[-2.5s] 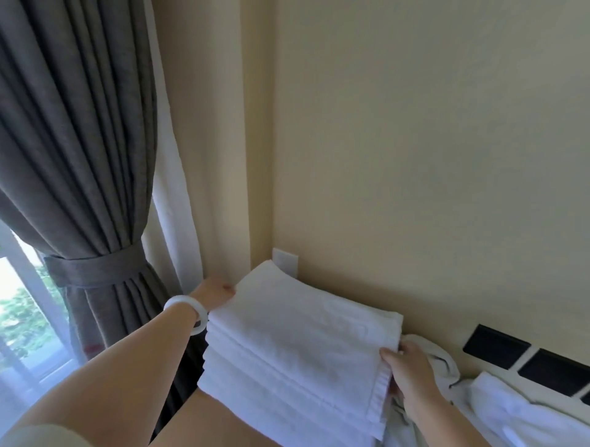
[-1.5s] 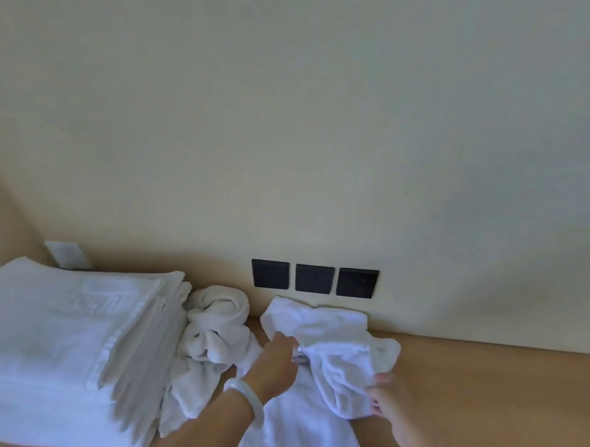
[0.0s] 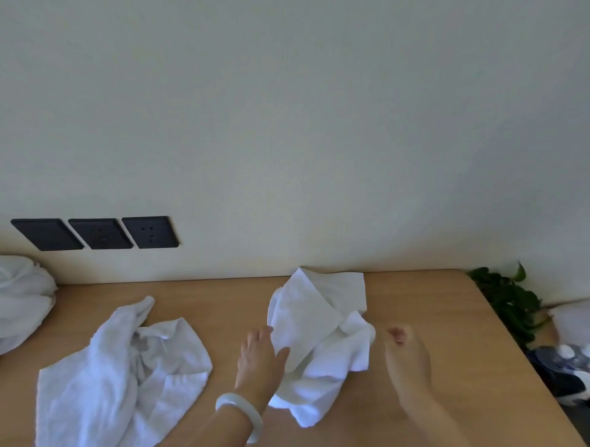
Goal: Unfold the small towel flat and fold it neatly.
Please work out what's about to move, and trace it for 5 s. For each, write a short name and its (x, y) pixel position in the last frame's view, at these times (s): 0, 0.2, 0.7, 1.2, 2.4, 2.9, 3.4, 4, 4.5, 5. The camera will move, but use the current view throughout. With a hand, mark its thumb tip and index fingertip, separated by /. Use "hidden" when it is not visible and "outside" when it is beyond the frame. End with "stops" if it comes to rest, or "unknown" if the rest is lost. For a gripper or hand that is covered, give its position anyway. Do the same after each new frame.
white towel with small logo: (318, 339) (319, 336) (304, 260) (313, 348) (310, 371) (271, 303) (273, 366) (275, 353) (278, 343) (276, 342)
left hand: (284, 341)/(269, 321) (294, 364)/(294, 335) (162, 231)/(177, 234) (213, 317)/(217, 316) (242, 381)/(255, 409) (222, 250)/(215, 241) (228, 445)/(231, 435) (261, 365)/(249, 343) (271, 348)/(279, 330) (286, 336)/(294, 342)
right hand: (389, 334)/(383, 331) (349, 316)/(348, 332) (413, 205)/(407, 202) (357, 292)/(347, 287) (305, 328)/(314, 347) (351, 235)/(337, 209) (323, 427)/(306, 396) (302, 363)/(309, 356) (301, 349)/(301, 345) (294, 343)/(299, 351)

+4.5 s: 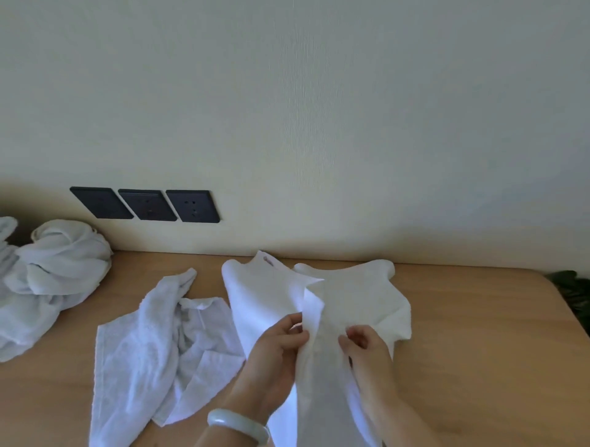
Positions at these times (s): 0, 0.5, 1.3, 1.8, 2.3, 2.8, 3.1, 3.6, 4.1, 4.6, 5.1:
white towel with small logo: (318, 336) (319, 334) (323, 351) (358, 316) (362, 214) (344, 290) (349, 220) (326, 360) (327, 364) (328, 374) (327, 373)
left hand: (310, 339)/(319, 321) (330, 334)/(340, 342) (263, 363)/(273, 361) (211, 192)/(215, 198) (182, 127)/(186, 123) (200, 151)/(197, 149) (181, 115)/(178, 114) outside outside outside outside
right hand: (342, 342)/(342, 338) (338, 341)/(344, 352) (428, 281)/(435, 278) (500, 191)/(510, 185) (586, 149)/outside (515, 182)/(521, 173) (538, 169)/(555, 159) outside/(426, 444) outside outside outside

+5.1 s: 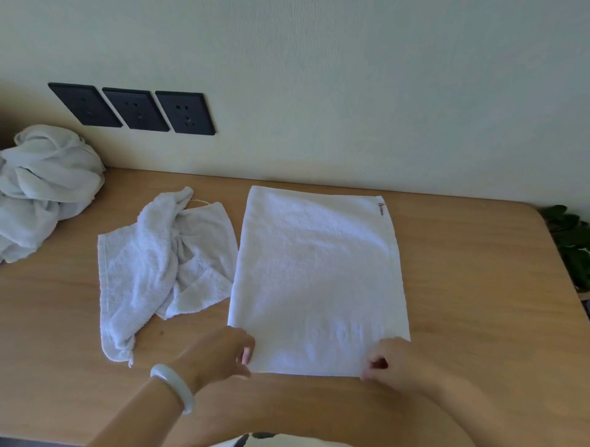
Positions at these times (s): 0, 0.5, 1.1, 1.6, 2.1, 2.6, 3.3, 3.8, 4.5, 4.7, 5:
white towel with small logo: (319, 281) (323, 290) (323, 278) (324, 265) (325, 254) (324, 254) (320, 255) (316, 257) (316, 264) (317, 267) (316, 283)
left hand: (254, 368)/(247, 363) (289, 340)/(291, 284) (291, 255)/(285, 230) (266, 205)/(260, 207) (259, 204)/(254, 193) (284, 225)/(277, 205) (281, 229)/(265, 213) (265, 220)/(253, 203) (316, 249)/(314, 228) (276, 254)/(275, 229) (309, 277)/(305, 253)
right hand: (364, 375)/(379, 379) (344, 326)/(348, 297) (354, 248)/(358, 231) (379, 213)/(383, 218) (390, 207)/(395, 203) (363, 212)/(378, 203) (361, 212)/(372, 205) (363, 215)/(378, 210) (322, 246)/(327, 225) (356, 250)/(366, 229) (320, 279)/(327, 259)

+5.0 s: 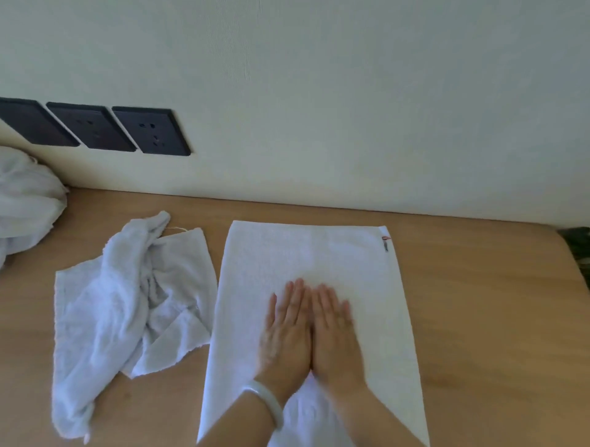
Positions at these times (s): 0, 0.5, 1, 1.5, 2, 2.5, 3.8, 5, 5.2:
white towel with small logo: (312, 327) (312, 341) (310, 347) (312, 349) (310, 351) (316, 329) (317, 327) (319, 324) (308, 324)
left hand: (303, 322)/(299, 290) (261, 352)/(248, 318) (246, 386)/(240, 344) (291, 404)/(290, 362) (256, 436)/(255, 382) outside/(258, 400) (232, 265)/(232, 277) (263, 282)/(241, 256) (242, 291)/(224, 261)
right hand: (316, 323)/(324, 296) (355, 346)/(381, 321) (379, 385)/(395, 355) (303, 398)/(307, 357) (338, 441)/(340, 387) (377, 425)/(357, 399) (395, 275)/(396, 289) (373, 288)/(392, 268) (362, 288)/(377, 265)

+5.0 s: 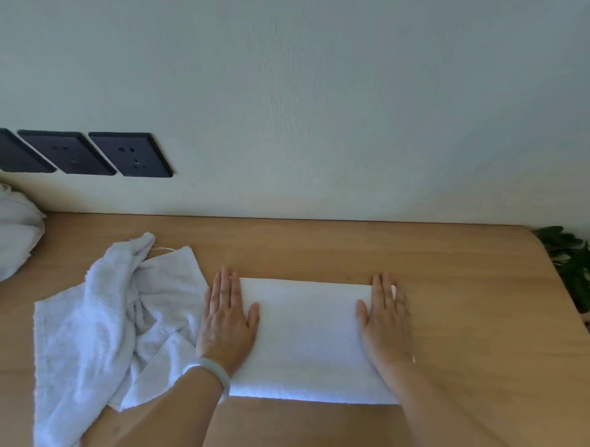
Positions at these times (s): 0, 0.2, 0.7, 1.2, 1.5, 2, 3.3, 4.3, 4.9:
white towel with small logo: (311, 339) (303, 335) (327, 321) (328, 330) (324, 332) (302, 336) (315, 331) (79, 247) outside
left hand: (253, 300)/(229, 274) (231, 311)/(211, 281) (212, 372)/(206, 378) (196, 342)/(203, 313) (241, 329)/(234, 298) (243, 330)/(236, 296) (214, 375)/(194, 374) outside unknown
right hand: (362, 299)/(379, 277) (351, 299)/(365, 275) (214, 325)/(219, 286) (218, 320)/(220, 289) (254, 333)/(261, 306) (370, 345)/(379, 313) (379, 340)/(400, 335) (62, 203)/(57, 201) outside

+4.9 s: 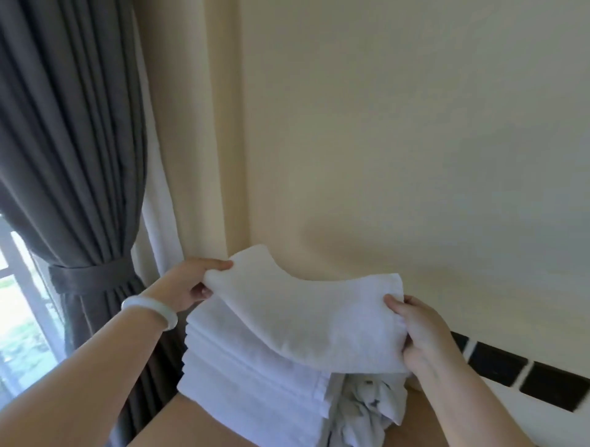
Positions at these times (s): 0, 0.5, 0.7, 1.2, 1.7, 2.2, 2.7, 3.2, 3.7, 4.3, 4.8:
white towel with small logo: (313, 318) (284, 331) (291, 322) (285, 330) (284, 326) (271, 308) stops
left hand: (235, 269)/(229, 273) (212, 295)/(209, 301) (213, 279)/(212, 278) (211, 293)/(210, 291) (203, 294)/(210, 288) (427, 443)/(441, 430) outside outside outside outside outside
right hand: (381, 300)/(381, 299) (332, 326)/(332, 334) (332, 314)/(330, 310) (331, 338)/(333, 335) (336, 348)/(338, 336) outside outside outside outside outside outside

